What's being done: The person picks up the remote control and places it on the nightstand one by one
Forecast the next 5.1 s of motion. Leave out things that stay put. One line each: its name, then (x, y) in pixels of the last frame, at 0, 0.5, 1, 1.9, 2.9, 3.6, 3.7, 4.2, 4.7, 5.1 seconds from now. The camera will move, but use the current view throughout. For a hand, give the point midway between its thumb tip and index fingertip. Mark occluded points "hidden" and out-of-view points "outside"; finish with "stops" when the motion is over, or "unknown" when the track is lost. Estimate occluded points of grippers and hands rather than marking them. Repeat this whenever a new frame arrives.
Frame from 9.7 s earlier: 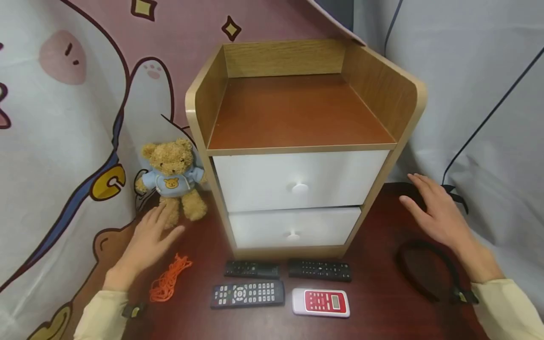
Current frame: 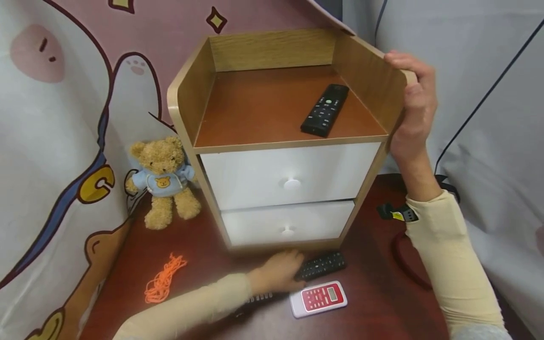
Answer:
long black remote: (316, 267) (314, 272) (315, 265) (278, 134) (289, 104) (299, 102) (295, 105) stops
left hand: (309, 274) (309, 277) (301, 276) (255, 166) (288, 112) (291, 102) (284, 97) (272, 117) (308, 203) (325, 259)

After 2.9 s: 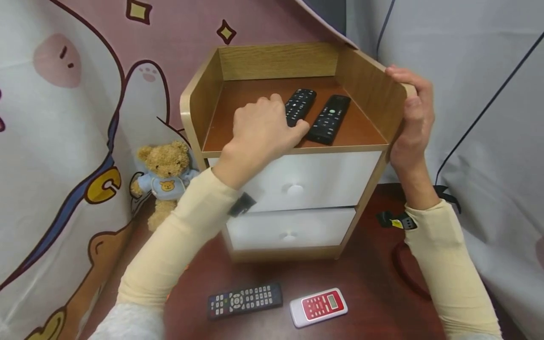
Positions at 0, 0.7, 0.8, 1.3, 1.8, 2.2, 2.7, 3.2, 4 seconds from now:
left hand: (293, 119) (296, 110) (290, 105) (279, 123) (311, 206) (325, 263) (325, 288) (323, 307) unknown

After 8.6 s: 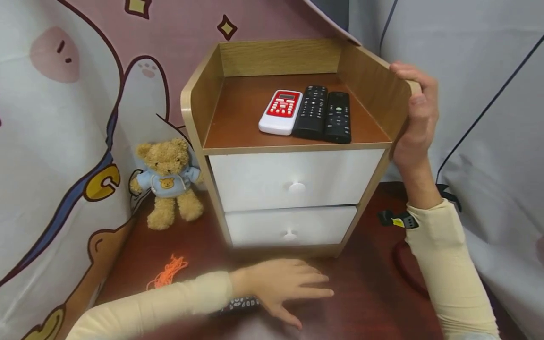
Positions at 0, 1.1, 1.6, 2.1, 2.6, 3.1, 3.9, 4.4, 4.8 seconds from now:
dark gray remote with white buttons: (241, 303) (241, 303) (242, 298) (251, 299) (264, 286) (280, 205) (245, 79) (243, 95) (248, 96)
left hand: (323, 310) (239, 305) (239, 304) (247, 301) (257, 285) (261, 217) (252, 94) (248, 107) (254, 103)

